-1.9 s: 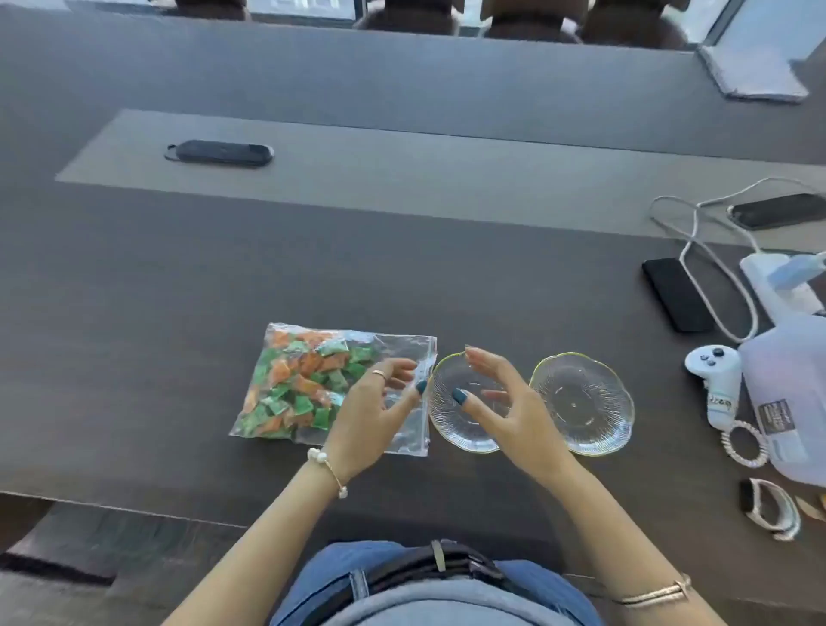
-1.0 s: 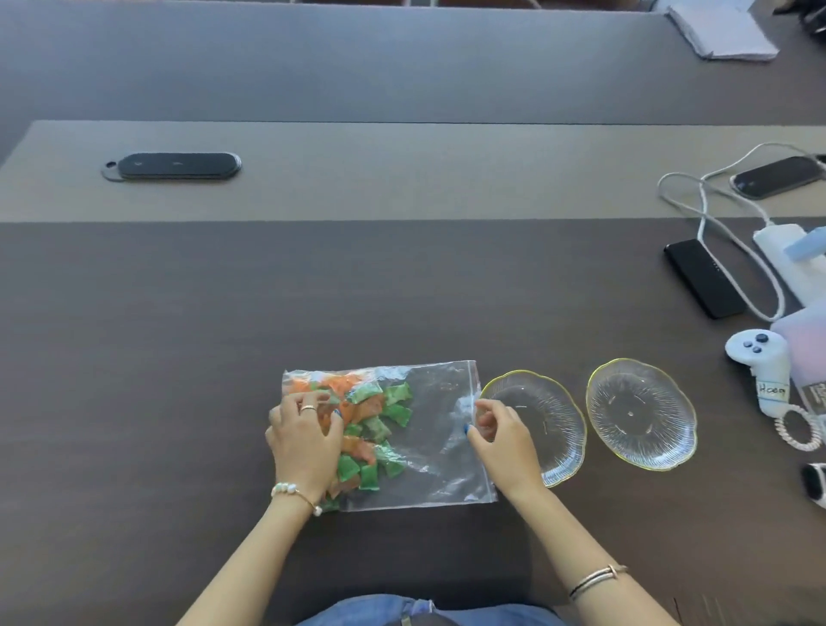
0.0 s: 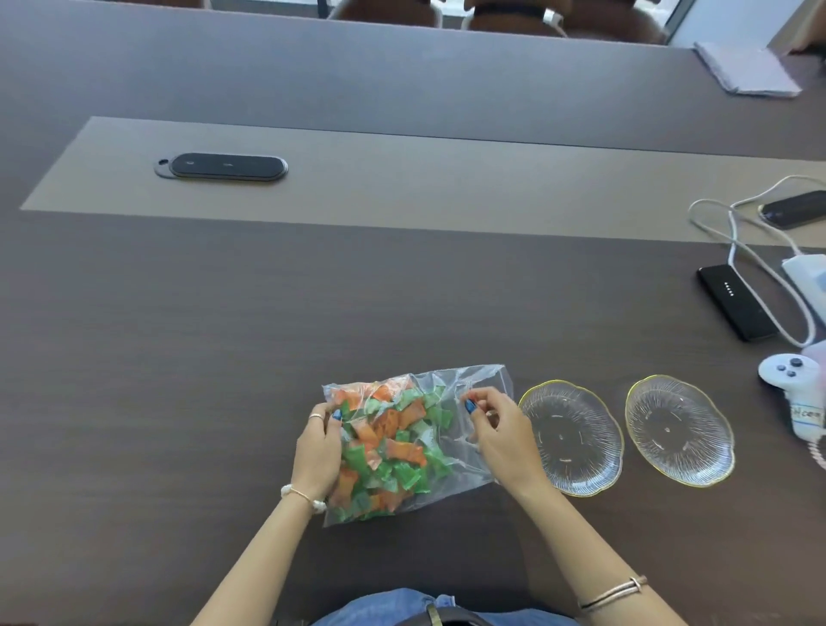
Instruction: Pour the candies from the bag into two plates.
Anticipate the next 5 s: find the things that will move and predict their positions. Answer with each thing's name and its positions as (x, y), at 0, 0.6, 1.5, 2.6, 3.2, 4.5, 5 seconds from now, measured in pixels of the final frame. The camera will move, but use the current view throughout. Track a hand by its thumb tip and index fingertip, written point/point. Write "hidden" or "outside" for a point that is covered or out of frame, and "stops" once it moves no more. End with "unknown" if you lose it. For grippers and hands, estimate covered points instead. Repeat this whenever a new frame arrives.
clear plastic zip bag: (413, 441) (479, 424) (564, 429) (571, 408) (643, 419) (747, 386) (638, 380)
left hand: (333, 414)/(343, 406) (405, 368)/(426, 355) (472, 361)/(494, 346) (513, 343)/(538, 321) (544, 364)/(564, 340) (740, 300)/(750, 291) (533, 317)/(553, 309)
right hand: (476, 406)/(460, 400) (576, 386)/(569, 386) (663, 402)/(649, 395) (665, 400)/(650, 396) (757, 398)/(740, 392) (796, 395)/(793, 397) (745, 353)/(730, 362)

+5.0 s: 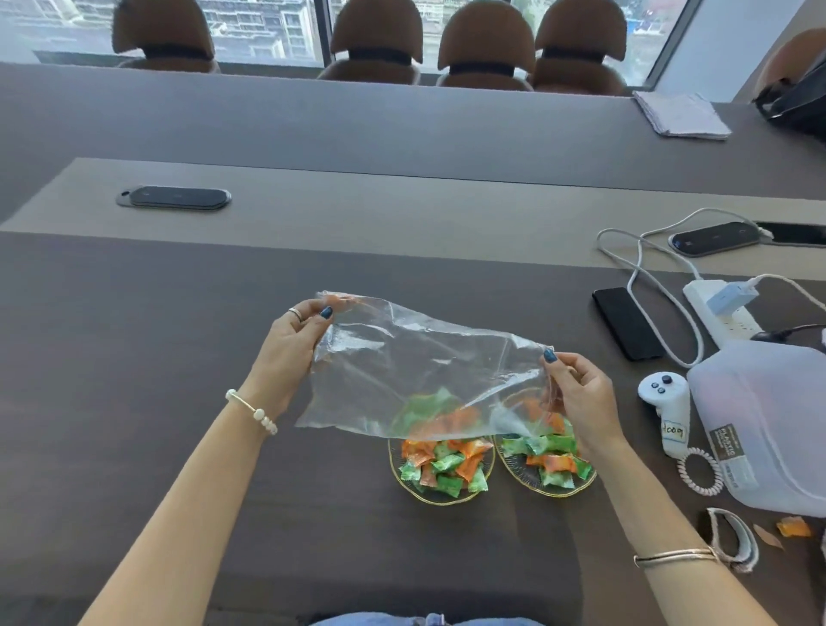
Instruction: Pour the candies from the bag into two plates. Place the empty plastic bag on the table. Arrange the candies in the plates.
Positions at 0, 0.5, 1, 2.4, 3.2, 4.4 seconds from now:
clear plastic zip bag: (426, 372) (275, 375) (262, 374) (331, 394) (244, 430) (246, 422)
left hand: (329, 311)/(339, 304) (171, 352)/(202, 327) (177, 338)/(198, 306) (245, 333)/(266, 313) (154, 410)/(133, 396) (426, 415)/(438, 411)
right hand: (547, 354)/(541, 364) (371, 355)/(364, 326) (364, 369)/(358, 337) (441, 384)/(435, 376) (302, 421)/(318, 400) (445, 459)/(448, 417)

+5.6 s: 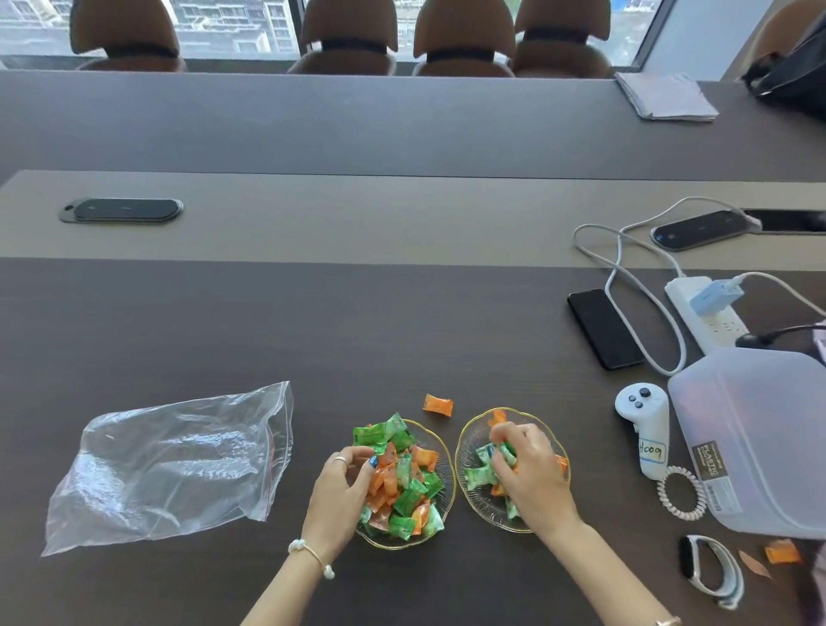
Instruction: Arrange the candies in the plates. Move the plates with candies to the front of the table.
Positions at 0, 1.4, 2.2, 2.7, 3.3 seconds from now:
gold-rimmed glass plate: (398, 484) (398, 484) (396, 481) (387, 423) (350, 195)
gold-rimmed glass plate: (511, 470) (511, 470) (510, 466) (500, 407) (437, 199)
left hand: (370, 462)/(378, 453) (387, 450)/(394, 441) (350, 482)/(344, 450) (340, 443)/(345, 425) (322, 212)/(318, 205)
right hand: (493, 451)/(488, 445) (511, 463)/(514, 441) (558, 492)/(562, 457) (536, 444)/(545, 417) (455, 223)/(469, 208)

